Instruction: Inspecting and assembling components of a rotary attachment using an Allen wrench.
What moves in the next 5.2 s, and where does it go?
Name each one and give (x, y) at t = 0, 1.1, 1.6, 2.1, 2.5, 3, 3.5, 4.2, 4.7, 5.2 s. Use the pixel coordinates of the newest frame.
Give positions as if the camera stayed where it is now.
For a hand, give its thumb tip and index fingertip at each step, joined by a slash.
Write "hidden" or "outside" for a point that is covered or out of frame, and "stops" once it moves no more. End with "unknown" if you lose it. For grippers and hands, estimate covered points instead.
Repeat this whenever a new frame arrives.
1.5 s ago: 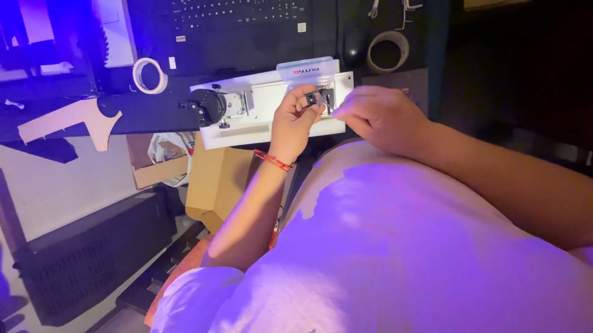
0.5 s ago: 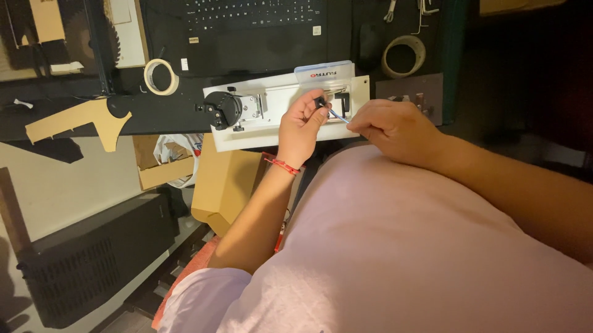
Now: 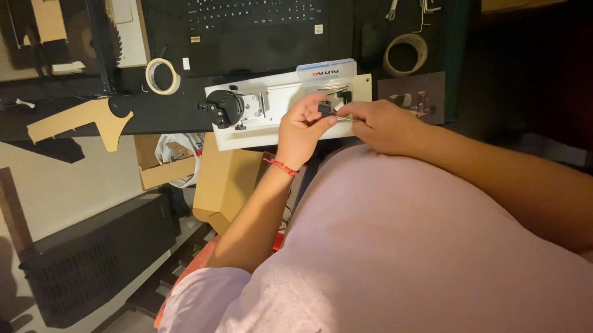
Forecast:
silver Allen wrench: (346, 117) (336, 111) (339, 108) (345, 103) (330, 102) (334, 97) (332, 103) (335, 110) (357, 109) (379, 108)
small black stepped chuck jaw: (325, 109) (324, 107) (327, 105) (311, 110) (310, 98) (321, 105) (326, 104) (319, 103) (328, 101) (314, 116)
left hand: (331, 121)/(322, 99) (337, 115)/(332, 100) (338, 113)/(336, 100) (325, 111)/(317, 98) (309, 101)/(317, 99) (327, 112)/(317, 104) (323, 113)/(317, 106) (320, 108)/(320, 106) (333, 105)/(332, 105) (318, 124)/(314, 115)
right hand: (358, 123)/(341, 121) (345, 115)/(344, 118) (352, 114)/(361, 119) (345, 104)/(346, 106) (336, 102)/(328, 103) (346, 103)/(333, 98) (340, 109)/(328, 105) (335, 108)/(347, 120) (348, 108)/(355, 117) (384, 112)/(379, 116)

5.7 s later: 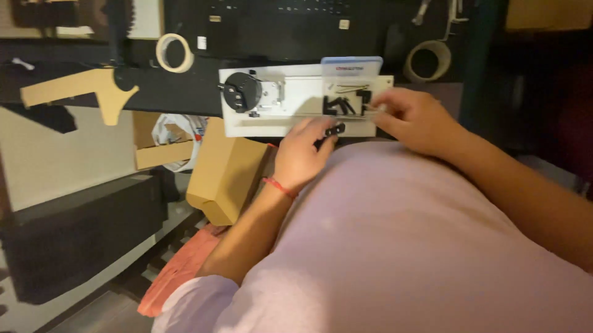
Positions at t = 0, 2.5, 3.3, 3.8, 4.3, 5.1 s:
silver Allen wrench: (372, 108) (294, 103) hidden hidden hidden (205, 99)
small black stepped chuck jaw: (333, 131) hidden (215, 102) (224, 105) (233, 99) (227, 101)
left hand: (334, 137)/(333, 120) (146, 145)/(160, 237) (245, 107)/(215, 89) (246, 99)/(217, 87) (248, 94)/(218, 80) (233, 93)/(232, 93)
right hand: (377, 118)/(371, 106) (308, 107)/(298, 101) (224, 78)/(239, 87) (230, 84)/(235, 90) (226, 79)/(238, 74) (202, 93)/(212, 99)

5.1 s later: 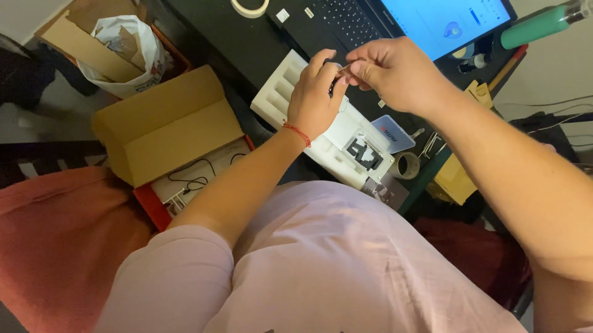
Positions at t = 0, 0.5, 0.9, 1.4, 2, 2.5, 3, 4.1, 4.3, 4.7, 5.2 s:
silver Allen wrench: (346, 68) (346, 73) (345, 74) (340, 75) (341, 64) (347, 59) (352, 55) (352, 77) (355, 76) (356, 67) (343, 57)
small black stepped chuck jaw: (334, 81) (330, 82) (330, 81) (328, 80) (326, 88) (323, 95) stops
left hand: (342, 80)/(337, 79) (341, 82)/(336, 52) (341, 83)/(335, 60) (337, 83)/(334, 58) (343, 66)/(332, 77) (352, 72)/(338, 67) (350, 68)/(328, 76) (328, 63)/(351, 65) (335, 73)/(350, 72) (339, 77)/(340, 85) (351, 70)/(327, 68)
right hand: (355, 63)/(347, 71) (352, 59)/(358, 90) (355, 71)/(366, 97) (352, 74)/(364, 75) (349, 67)/(341, 54) (356, 62)/(354, 52) (388, 36)/(372, 13) (387, 58)/(359, 37) (382, 76)/(373, 35) (369, 67)/(355, 46) (351, 54)/(351, 53)

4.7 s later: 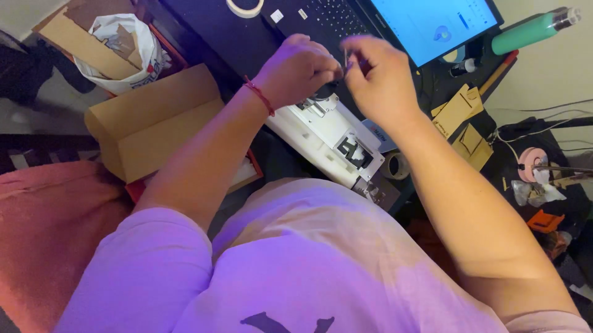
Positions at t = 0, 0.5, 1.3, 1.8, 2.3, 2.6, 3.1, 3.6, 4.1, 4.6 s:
silver Allen wrench: (346, 61) (334, 52) (336, 46) (334, 50) (326, 53) (343, 55) (341, 55) (346, 53) (333, 56) (338, 51)
left hand: (330, 72)/(331, 80) (342, 65)/(318, 63) (339, 66)/(326, 66) (348, 62)/(316, 58) (340, 63)/(321, 63) (344, 64)/(322, 65) (343, 62)/(324, 61) (344, 67)/(314, 68) (336, 63)/(316, 70) (343, 67)/(319, 65)
right hand: (357, 61)/(344, 39) (340, 48)/(340, 47) (351, 48)/(336, 48) (337, 50)/(342, 33) (349, 44)/(327, 54) (357, 48)/(348, 35) (348, 54)/(352, 54) (367, 45)/(355, 20) (363, 57)/(335, 52) (353, 41)/(351, 30)

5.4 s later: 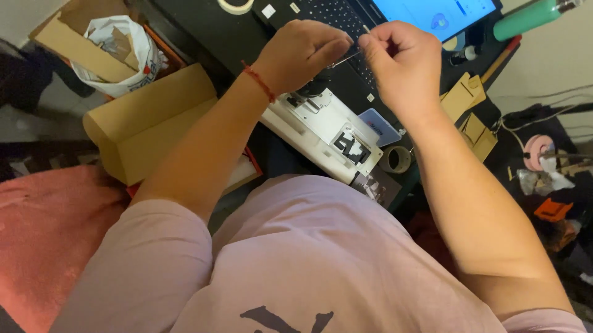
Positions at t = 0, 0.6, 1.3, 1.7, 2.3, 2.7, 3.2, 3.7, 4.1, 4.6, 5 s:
silver Allen wrench: (348, 57) (487, 117) (460, 188) (469, 181) (464, 189) (472, 185) (440, 153) (390, 103) (324, 36) (314, 30) (310, 30)
left hand: (348, 53)/(317, 61) (390, 131)/(372, 130) (385, 137)/(386, 129) (509, 168)/(498, 176) (335, 131)/(334, 134) (303, 123)/(305, 122) (321, 29)/(328, 19) outside (323, 97)/(308, 31) (324, 83)/(313, 44) (325, 79)/(314, 47)
right hand: (368, 39)/(372, 55) (531, 120)/(525, 128) (479, 188)/(479, 192) (489, 180)/(483, 184) (490, 184)/(487, 191) (492, 183)/(489, 190) (546, 124)/(538, 127) (503, 156)/(504, 147) (351, 22)/(341, 7) (331, 16)/(322, 1) (326, 18)/outside

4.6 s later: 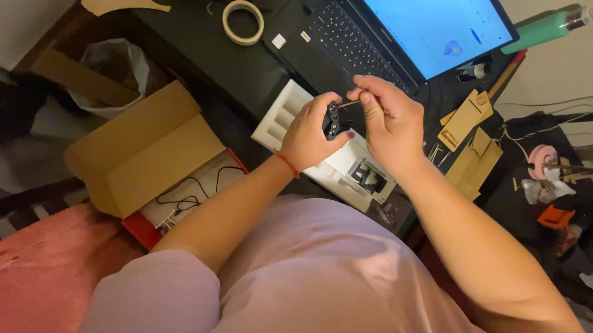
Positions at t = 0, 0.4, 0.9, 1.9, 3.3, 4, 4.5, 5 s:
left hand: (350, 136)/(338, 98) (350, 132)/(338, 101) (347, 132)/(337, 104) (347, 131)/(344, 96) (350, 108)/(340, 102) (351, 107)/(347, 105) (350, 98)/(349, 105) (354, 100)/(343, 102)
right hand: (368, 91)/(358, 77) (362, 92)/(360, 67) (353, 96)/(349, 87) (373, 105)/(353, 106) (377, 82)/(383, 47) (358, 88)/(381, 39) (350, 92)/(352, 94) (346, 98)/(355, 94)

